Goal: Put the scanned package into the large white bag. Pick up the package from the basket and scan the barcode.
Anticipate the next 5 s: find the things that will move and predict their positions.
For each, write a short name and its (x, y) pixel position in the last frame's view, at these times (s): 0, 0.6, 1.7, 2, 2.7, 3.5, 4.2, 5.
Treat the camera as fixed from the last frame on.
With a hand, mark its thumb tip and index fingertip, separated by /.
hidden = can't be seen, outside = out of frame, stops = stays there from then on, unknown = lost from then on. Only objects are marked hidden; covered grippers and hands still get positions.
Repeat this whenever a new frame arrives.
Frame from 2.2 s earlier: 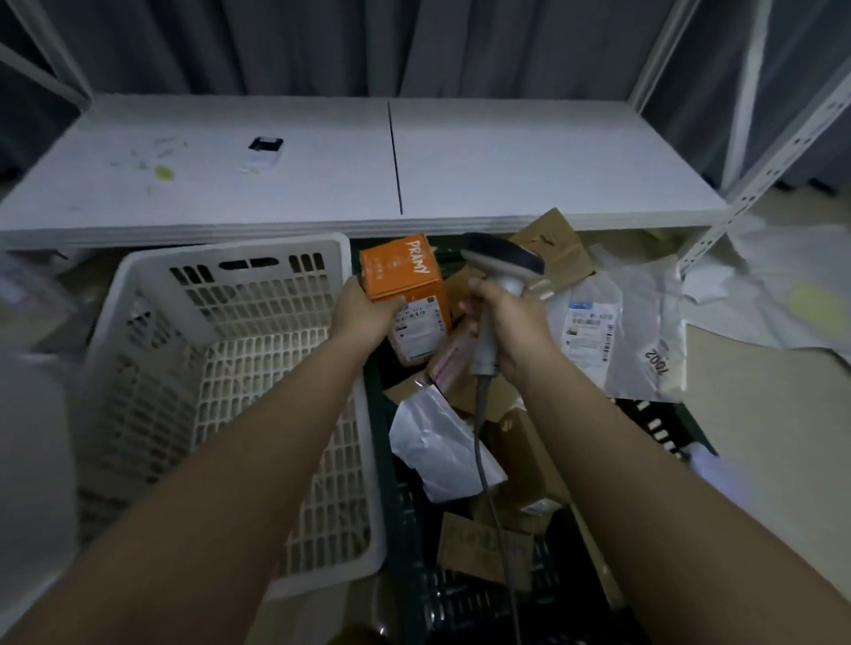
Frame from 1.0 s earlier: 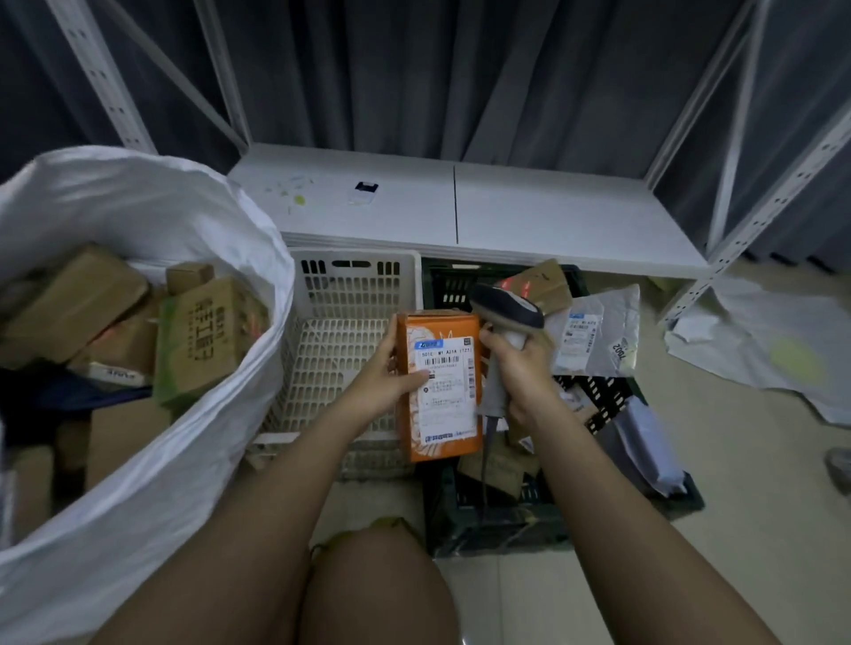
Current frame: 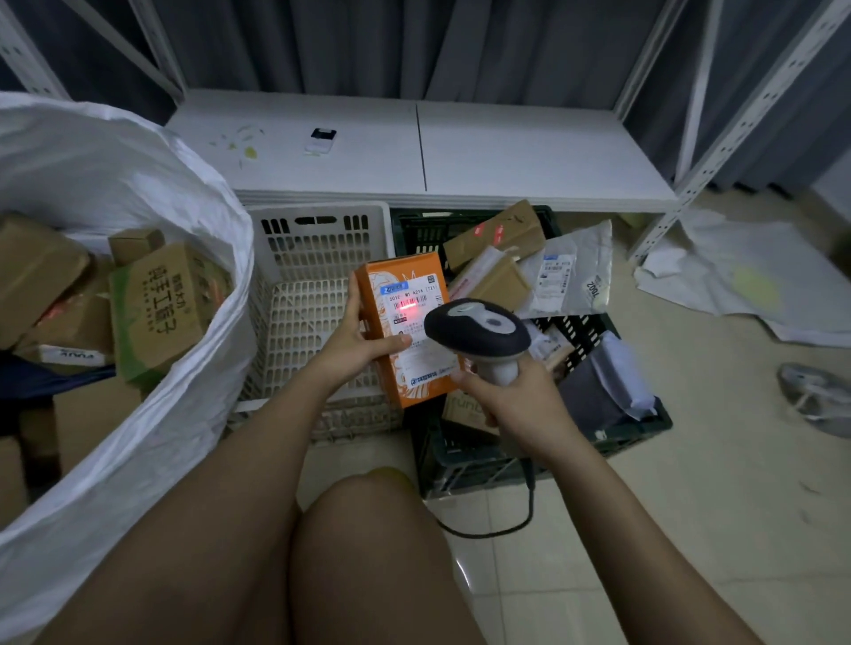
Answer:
handheld barcode scanner: (484, 343) (484, 316) (226, 137) (245, 198) (524, 258) (536, 279) (465, 291) (468, 280)
orange box: (410, 328) (391, 294) (61, 247) (86, 289) (94, 300) stops
small cardboard box with handwritten white tape: (491, 283) (491, 283) (491, 283) (491, 283) (491, 283) (488, 284) (407, 328) (401, 310)
large white woven bag: (106, 346) (106, 346) (62, 329) (69, 356) (94, 329) stops
left hand: (410, 341)/(352, 269) (395, 311)/(318, 243) (128, 296)/(100, 198) (121, 298)/(99, 236) (404, 220)/(388, 190) (493, 298)/(460, 276) (403, 383)/(397, 332) (360, 308)/(353, 289)
right hand: (455, 370)/(469, 368) (452, 343)/(462, 341) (197, 192)/(198, 160) (216, 232)/(245, 200) (491, 273)/(499, 277) (515, 281)/(518, 286) (440, 302)/(460, 297) (458, 306)/(463, 302)

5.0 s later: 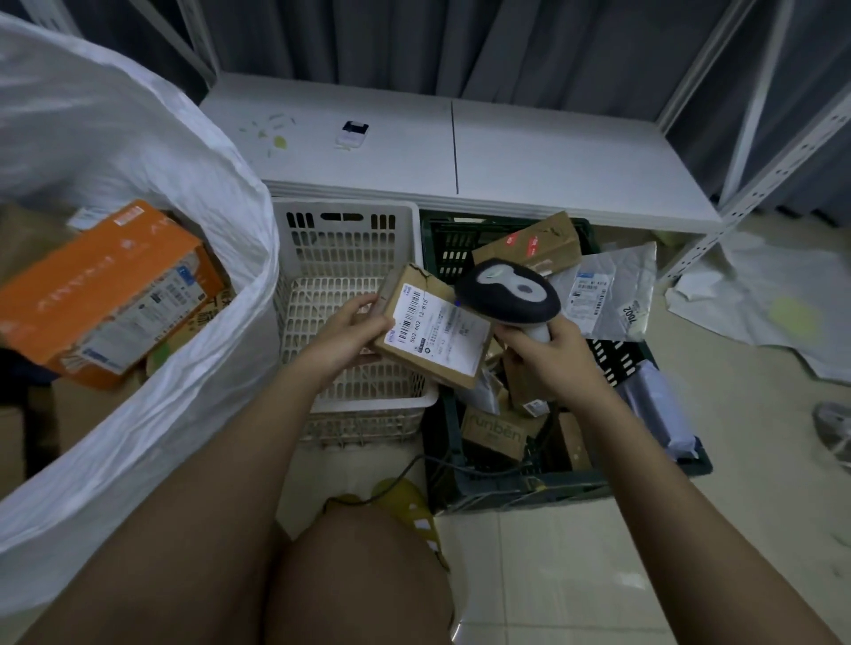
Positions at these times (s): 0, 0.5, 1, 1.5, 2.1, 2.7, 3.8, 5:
handheld barcode scanner: (512, 301) (506, 352) (507, 350) (536, 287) (278, 179) (270, 168) (714, 388) (525, 327)
small cardboard box with handwritten white tape: (433, 326) (417, 336) (415, 336) (421, 279) outside outside hidden (10, 182)
lavender plastic mailer: (656, 410) (656, 410) (656, 410) (656, 410) hidden hidden (643, 416) (451, 352)
large white woven bag: (117, 313) (117, 313) (117, 313) (117, 313) (84, 353) (87, 345) (68, 332) (68, 332)
left hand: (390, 319)/(382, 297) (377, 326)/(370, 299) (375, 327)/(371, 301) (365, 289)/(345, 249) outside (39, 241)/outside (570, 367)/(571, 349) (435, 345)/(404, 339)
right hand: (499, 328)/(505, 324) (510, 382)/(521, 371) (514, 379)/(528, 376) (499, 323)/(518, 295) (201, 217)/(276, 187) (240, 216)/(270, 190) (674, 406)/(700, 408) (494, 346)/(507, 336)

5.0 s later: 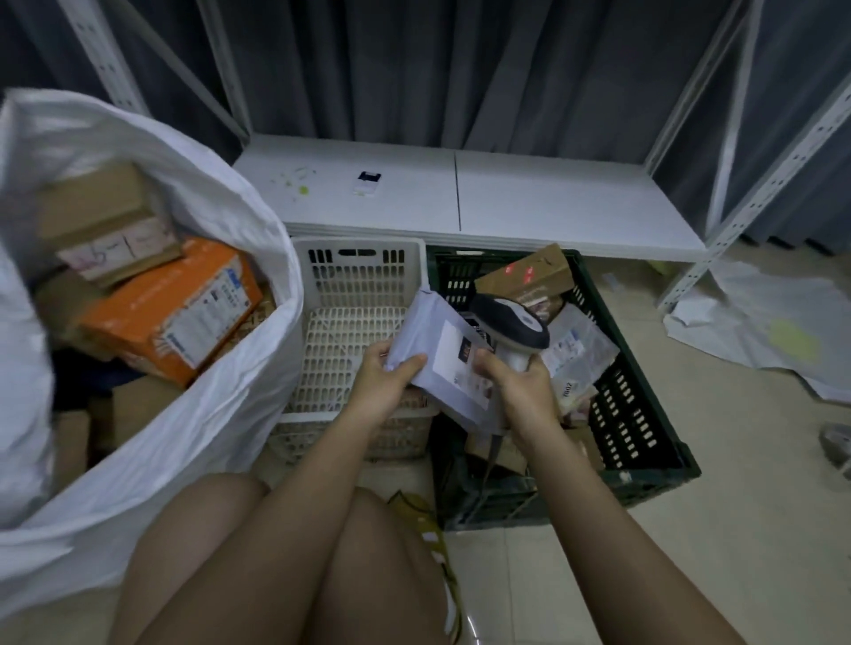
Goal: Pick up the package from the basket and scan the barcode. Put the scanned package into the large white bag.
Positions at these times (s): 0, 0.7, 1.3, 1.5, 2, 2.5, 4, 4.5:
handheld barcode scanner: (509, 334) (538, 384) (541, 369) (571, 369) (574, 356) (557, 337) (483, 330) (325, 247)
lavender plastic mailer: (449, 360) (434, 376) (440, 359) (456, 358) (464, 427) (467, 432) (374, 322) outside
large white woven bag: (133, 339) (133, 339) (133, 339) (133, 339) (133, 339) (133, 339) (133, 339) (134, 373)
left hand: (434, 349)/(409, 349) (377, 371)/(374, 373) (378, 376)/(380, 376) (394, 387)/(389, 382) (416, 367)/(403, 339) (435, 416)/(427, 370) (352, 342)/(301, 303) outside
right hand: (483, 350)/(495, 343) (507, 390)/(525, 386) (504, 378)/(531, 370) (520, 380)/(549, 373) (520, 386)/(534, 371) (516, 354)/(535, 345) (442, 365)/(458, 349) (255, 277)/(327, 250)

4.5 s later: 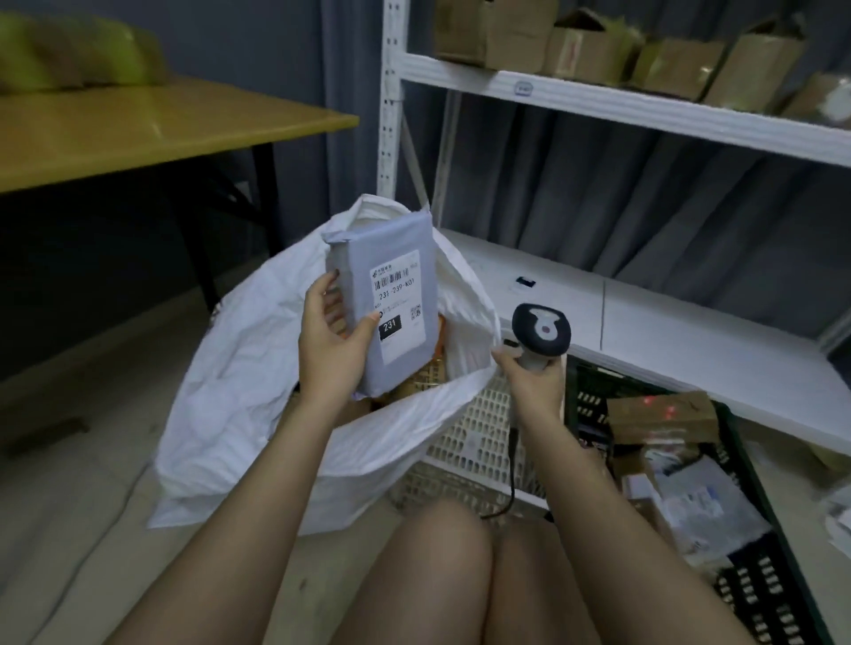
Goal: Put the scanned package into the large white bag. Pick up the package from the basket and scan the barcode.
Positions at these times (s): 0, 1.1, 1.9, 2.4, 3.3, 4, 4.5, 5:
handheld barcode scanner: (540, 338) (520, 319) (480, 327) (474, 318) (492, 238) (512, 293) (606, 366) (786, 537)
lavender plastic mailer: (390, 302) (422, 359) (305, 454) stops
large white woven bag: (326, 379) (322, 388) (338, 392) (339, 400) (359, 382) (356, 388) (332, 365) (332, 365)
left hand: (373, 312)/(336, 272) (406, 359)/(398, 334) (311, 348)/(274, 338) (288, 316)/(288, 323) (233, 206)/(237, 214) (244, 251)/(242, 244) (412, 298)/(418, 261) (637, 417)/(645, 408)
right hand: (490, 344)/(534, 339) (489, 333)/(508, 322) (453, 350)/(466, 339) (447, 334)/(462, 331) (461, 268)/(480, 256) (486, 315)/(504, 309) (579, 379)/(586, 376) (751, 533)/(748, 537)

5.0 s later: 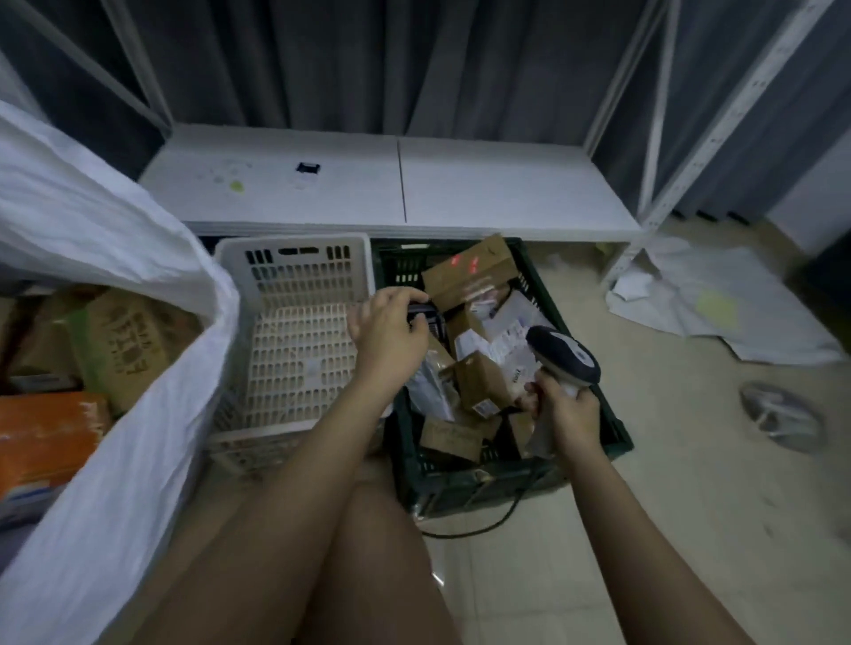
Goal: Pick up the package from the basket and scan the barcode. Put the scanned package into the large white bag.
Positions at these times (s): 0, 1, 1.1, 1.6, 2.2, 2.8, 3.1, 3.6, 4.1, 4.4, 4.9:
handheld barcode scanner: (562, 367) (543, 352) (550, 353) (527, 352) (495, 352) (463, 351) (481, 344) (475, 357) (428, 417) (429, 417) (440, 379)
small white plastic envelope: (428, 391) (428, 391) (428, 391) (432, 397) (404, 377) (398, 361) (403, 373) (397, 390) (388, 386) (388, 386) (373, 370)
left hand: (415, 310)/(423, 296) (488, 394)/(472, 390) (490, 398)/(481, 394) (441, 367)/(443, 353) (395, 372)/(388, 362) (363, 365)/(366, 329) (360, 376)/(370, 351) (351, 369)/(356, 364) (360, 366)/(365, 360) (359, 366)/(366, 358) (341, 353)/(348, 343)
right hand: (537, 377)/(537, 380) (527, 353)/(527, 354) (533, 357)/(531, 358) (513, 359)/(512, 360) (476, 362)/(477, 364) (440, 347)/(455, 356) (441, 362)/(468, 353) (456, 379)/(462, 370) (428, 442)/(438, 422) (428, 439)/(441, 428) (432, 418)/(443, 401)

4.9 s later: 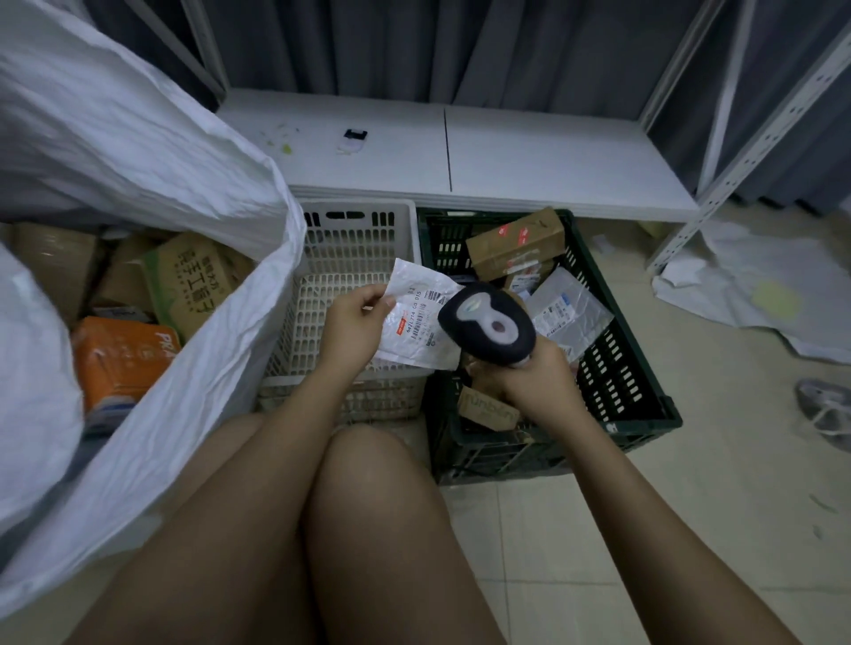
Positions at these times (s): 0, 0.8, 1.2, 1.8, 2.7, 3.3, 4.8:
handheld barcode scanner: (489, 327) (337, 175) (436, 222) (505, 250) (550, 285) (549, 295) (552, 279)
small white plastic envelope: (422, 315) (103, 208) (164, 236) (169, 286) stops
small glossy taped cardboard box: hidden hidden hidden hidden (475, 321) (469, 321) (453, 290)
left hand: (389, 297)/(396, 289) outside/(14, 199) (185, 253)/(187, 243) (277, 216)/(291, 207) (478, 308)/(481, 297) (469, 333)/(492, 310) (415, 275)/(403, 270)
right hand: (480, 364)/(490, 350) (310, 205)/(320, 216) (406, 245)/(413, 255) (469, 266)/(477, 268) (529, 290)/(531, 293) (527, 297)/(530, 298) (497, 284)/(519, 282)

